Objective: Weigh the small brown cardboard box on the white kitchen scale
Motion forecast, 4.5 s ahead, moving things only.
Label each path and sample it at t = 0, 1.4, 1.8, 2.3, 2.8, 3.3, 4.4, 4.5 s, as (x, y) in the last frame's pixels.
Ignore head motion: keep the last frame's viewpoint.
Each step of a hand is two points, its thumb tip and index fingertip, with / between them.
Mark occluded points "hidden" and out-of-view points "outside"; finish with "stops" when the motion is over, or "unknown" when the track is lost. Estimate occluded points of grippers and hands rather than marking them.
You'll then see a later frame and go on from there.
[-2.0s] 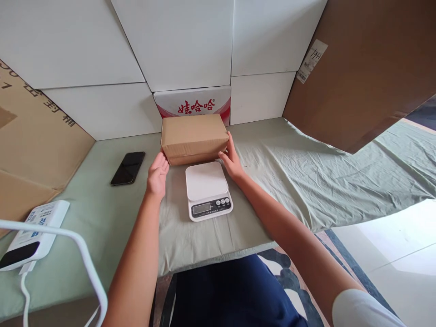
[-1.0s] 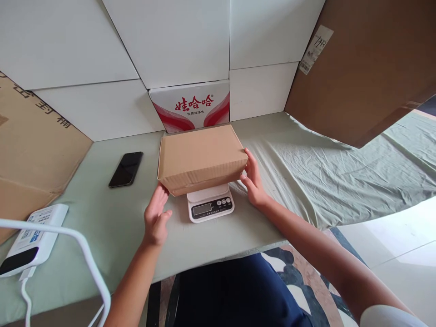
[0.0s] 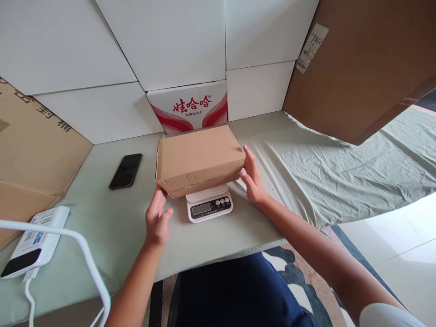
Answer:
small brown cardboard box: (200, 161) (189, 144) (191, 144) (195, 149) (199, 168) stops
left hand: (172, 207)/(163, 182) (164, 169)/(160, 156) (174, 171)/(170, 153) (168, 195)/(161, 170) (169, 211)/(164, 189) stops
right hand: (240, 172)/(242, 146) (220, 145)/(222, 129) (213, 150)/(220, 130) (227, 170)/(237, 139) (236, 182)/(239, 156) (236, 179)/(239, 155) stops

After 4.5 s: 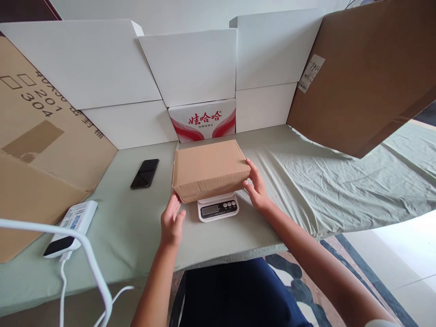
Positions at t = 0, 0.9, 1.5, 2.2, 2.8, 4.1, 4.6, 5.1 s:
small brown cardboard box: (211, 171) (205, 152) (204, 152) (210, 166) (211, 170) (211, 169) (209, 149) (202, 151)
left hand: (185, 209)/(179, 189) (180, 173)/(173, 160) (187, 174)/(186, 159) (184, 204)/(178, 183) (186, 209)/(177, 187) (179, 208)/(172, 184) (181, 190)/(175, 167) (185, 171)/(184, 161)
right hand: (244, 183)/(244, 161) (234, 151)/(241, 137) (227, 156)/(230, 141) (241, 185)/(248, 159) (243, 186)/(248, 162) (248, 181)/(252, 158) (247, 160)/(248, 137) (228, 152)/(228, 140)

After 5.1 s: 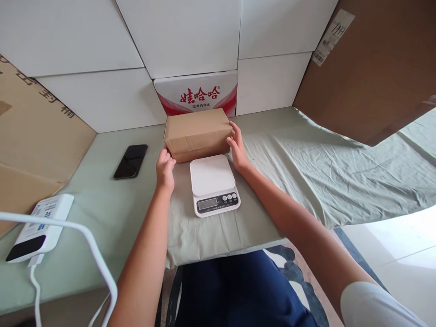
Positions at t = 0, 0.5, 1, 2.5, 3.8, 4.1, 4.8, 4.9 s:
small brown cardboard box: (198, 134) (200, 135) (200, 134) (210, 157) (204, 133) (205, 134) (203, 128) (203, 128)
left hand: (177, 159)/(176, 146) (168, 157)/(163, 143) (177, 156)/(178, 141) (170, 201)/(159, 173) (185, 161)/(179, 142) (170, 160)/(159, 142) (181, 167)/(175, 137) (181, 169)/(174, 137)
right hand: (230, 137)/(229, 122) (239, 133)/(243, 119) (228, 140)/(232, 119) (257, 172)/(262, 140) (230, 135)/(233, 120) unknown

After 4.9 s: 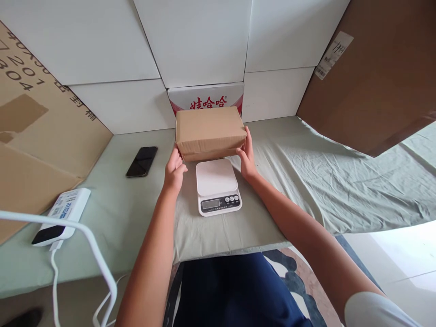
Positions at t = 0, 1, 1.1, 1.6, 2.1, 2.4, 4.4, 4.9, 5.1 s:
small brown cardboard box: (210, 134) (213, 160) (213, 161) (213, 161) (213, 161) (213, 160) (210, 140) (212, 157) (217, 159)
left hand: (187, 170)/(183, 141) (191, 206)/(177, 172) (191, 205)/(178, 172) (188, 206)/(165, 172) (182, 202)/(171, 176) (185, 196)/(177, 173) (183, 151)/(190, 148) (174, 192)/(183, 175) (179, 194)/(187, 176)
right hand: (238, 148)/(246, 125) (248, 180)/(255, 152) (248, 180)/(255, 152) (253, 178)/(263, 150) (254, 176)/(258, 150) (251, 176)/(253, 150) (232, 143)/(239, 125) (245, 178)/(258, 145) (249, 180)/(260, 149)

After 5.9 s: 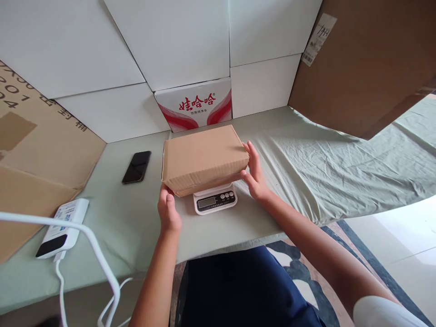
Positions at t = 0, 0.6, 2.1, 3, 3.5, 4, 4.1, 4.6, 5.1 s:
small brown cardboard box: (204, 160) (205, 160) (205, 159) (204, 151) (198, 137) (200, 139) (200, 139) (200, 139) (197, 137)
left hand: (168, 194)/(172, 176) (159, 192)/(163, 172) (161, 192)/(173, 177) (161, 183)/(171, 169) (168, 152)/(174, 148) (165, 152)/(168, 146) (158, 152)/(165, 146) (169, 153)/(177, 148) (170, 154)/(177, 150)
right hand: (242, 171)/(246, 141) (250, 163)/(252, 138) (248, 165)/(242, 144) (246, 158)/(243, 134) (222, 137)/(224, 123) (228, 137)/(232, 122) (230, 136)/(233, 123) (228, 142)/(228, 129) (222, 146)/(228, 125)

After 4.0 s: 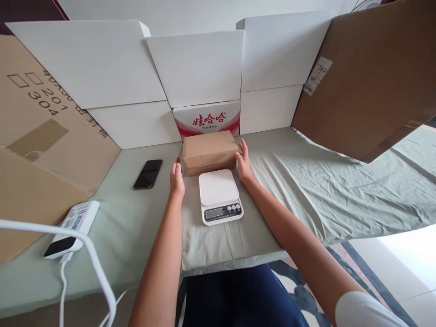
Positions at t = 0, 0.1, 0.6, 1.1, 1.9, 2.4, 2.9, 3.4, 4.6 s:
small brown cardboard box: (211, 152) (211, 152) (211, 153) (209, 151) (217, 173) (216, 173) (216, 173) (216, 173) (211, 153)
left hand: (177, 162)/(180, 157) (172, 162)/(176, 156) (182, 163)/(187, 159) (183, 164)/(189, 160) (182, 212)/(186, 189) (181, 208)/(185, 186) (182, 208)/(185, 187) (179, 209)/(181, 187) (178, 163)/(188, 158)
right hand: (237, 152)/(240, 139) (239, 151)/(241, 140) (237, 156)/(237, 145) (232, 160)/(237, 142) (251, 190)/(255, 166) (250, 189)/(253, 165) (250, 188)/(253, 165) (254, 185)/(256, 161) (236, 153)/(236, 142)

